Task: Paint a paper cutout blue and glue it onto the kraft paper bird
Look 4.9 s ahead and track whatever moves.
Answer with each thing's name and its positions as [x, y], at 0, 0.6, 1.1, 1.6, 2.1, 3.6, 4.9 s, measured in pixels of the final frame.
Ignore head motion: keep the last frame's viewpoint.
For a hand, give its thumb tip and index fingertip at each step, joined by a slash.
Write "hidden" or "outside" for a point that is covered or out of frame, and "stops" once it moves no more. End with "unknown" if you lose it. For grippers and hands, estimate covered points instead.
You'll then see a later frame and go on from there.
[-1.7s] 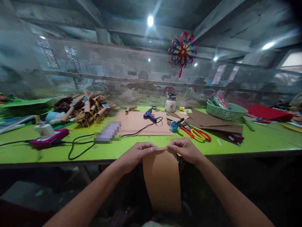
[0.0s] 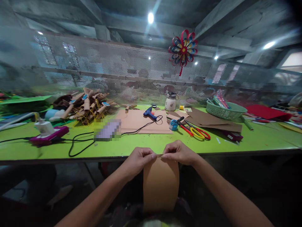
long kraft paper strip: [161, 184] [162, 189] [160, 185] [159, 185] [160, 188] [154, 183] [167, 172]
left hand: [158, 156]/[156, 162] [157, 160]/[153, 169] [154, 164]/[150, 173] [152, 171]/[151, 177] [149, 182]/[152, 183] [146, 152]/[147, 155] [154, 133]/[155, 133]
right hand: [162, 159]/[163, 160] [161, 160]/[162, 163] [160, 165]/[161, 169] [158, 173]/[156, 176] [162, 178]/[160, 183] [165, 151]/[159, 150] [154, 132]/[154, 133]

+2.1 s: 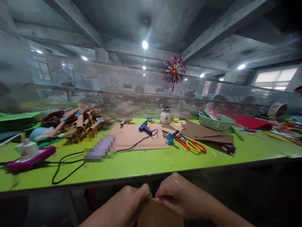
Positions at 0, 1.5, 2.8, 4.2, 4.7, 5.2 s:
long kraft paper strip: [159, 216] [153, 210] [167, 194] outside [154, 201] [154, 206]
left hand: [147, 209]/[150, 210] [144, 172]/[144, 175] [151, 149]/[152, 149] outside [148, 159]/[150, 160] [147, 163]/[148, 164]
right hand: [162, 202]/[160, 209] [164, 170]/[157, 168] [151, 148]/[151, 149] outside [154, 158]/[156, 160] [155, 163]/[155, 164]

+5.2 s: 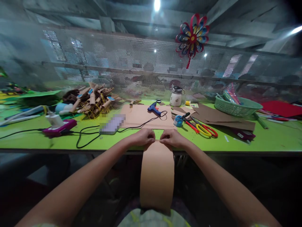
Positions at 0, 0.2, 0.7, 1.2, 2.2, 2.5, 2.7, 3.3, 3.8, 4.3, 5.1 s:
left hand: [153, 141]/[154, 142] [155, 141]/[154, 142] [154, 141]/[153, 141] [151, 140]/[151, 144] [151, 140]/[151, 144] [150, 143]/[150, 146] [150, 141]/[149, 145] [148, 140]/[147, 143] [150, 145]/[148, 147] [151, 133]/[151, 137] [158, 141]/[152, 147]
right hand: [160, 141]/[160, 142] [160, 141]/[160, 142] [160, 141]/[161, 142] [163, 141]/[164, 143] [165, 143]/[166, 144] [164, 144]/[165, 146] [165, 144]/[165, 145] [168, 142]/[169, 145] [170, 144]/[170, 146] [169, 142]/[170, 145] [171, 146]/[166, 134]

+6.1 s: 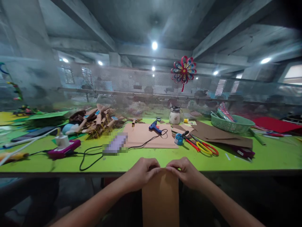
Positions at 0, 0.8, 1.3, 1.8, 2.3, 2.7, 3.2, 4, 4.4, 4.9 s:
long kraft paper strip: [160, 199] [158, 189] [157, 191] [158, 190] [165, 194] [167, 196] [159, 210] [158, 208] [156, 205] [162, 197]
left hand: [160, 169]/[160, 174] [161, 168]/[156, 178] [159, 174]/[154, 183] [159, 175]/[153, 184] [161, 184]/[160, 192] [163, 186]/[162, 195] [157, 176]/[156, 190] [157, 174]/[155, 186] [160, 175]/[160, 183] [157, 179]/[158, 188]
right hand: [167, 169]/[166, 175] [167, 167]/[165, 170] [166, 174]/[164, 177] [170, 175]/[170, 178] [172, 182]/[172, 188] [170, 184]/[167, 188] [172, 179]/[170, 184] [167, 175]/[165, 176] [165, 176]/[165, 181] [164, 177]/[162, 180]

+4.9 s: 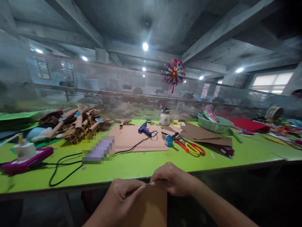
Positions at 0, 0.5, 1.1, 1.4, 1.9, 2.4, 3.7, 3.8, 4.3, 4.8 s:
long kraft paper strip: [151, 208] [152, 204] [152, 196] [149, 199] [148, 199] [148, 209] [162, 213] [160, 212] [153, 213] [154, 223]
left hand: [146, 188]/[148, 198] [145, 184]/[143, 196] [144, 185]/[138, 198] [138, 197]/[143, 201] [136, 184]/[129, 197] [140, 167]/[137, 174] [150, 156]/[151, 155] [149, 155]/[150, 155] [147, 156]/[146, 159] [148, 163]/[148, 164]
right hand: [153, 185]/[151, 188] [157, 181]/[153, 185] [160, 185]/[157, 187] [163, 189]/[156, 191] [160, 185]/[159, 187] [162, 170]/[164, 174] [154, 153]/[153, 155] [152, 153]/[151, 154] [160, 157]/[161, 159] [157, 163]/[156, 164]

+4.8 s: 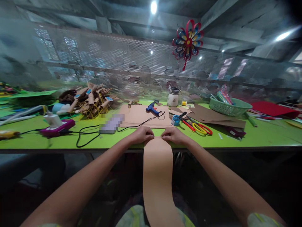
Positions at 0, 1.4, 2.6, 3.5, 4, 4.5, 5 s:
long kraft paper strip: [158, 180] [157, 178] [157, 177] [156, 176] [157, 172] [157, 163] [158, 162]
left hand: [154, 137]/[154, 138] [154, 141]/[152, 142] [153, 140]/[152, 143] [149, 143]/[147, 144] [146, 141]/[144, 146] [157, 135]/[147, 140] [159, 143]/[155, 148]
right hand: [162, 138]/[161, 138] [162, 138]/[163, 140] [165, 140]/[165, 141] [164, 143]/[165, 143] [166, 143]/[165, 144] [166, 137]/[162, 138] [166, 142]/[164, 145]

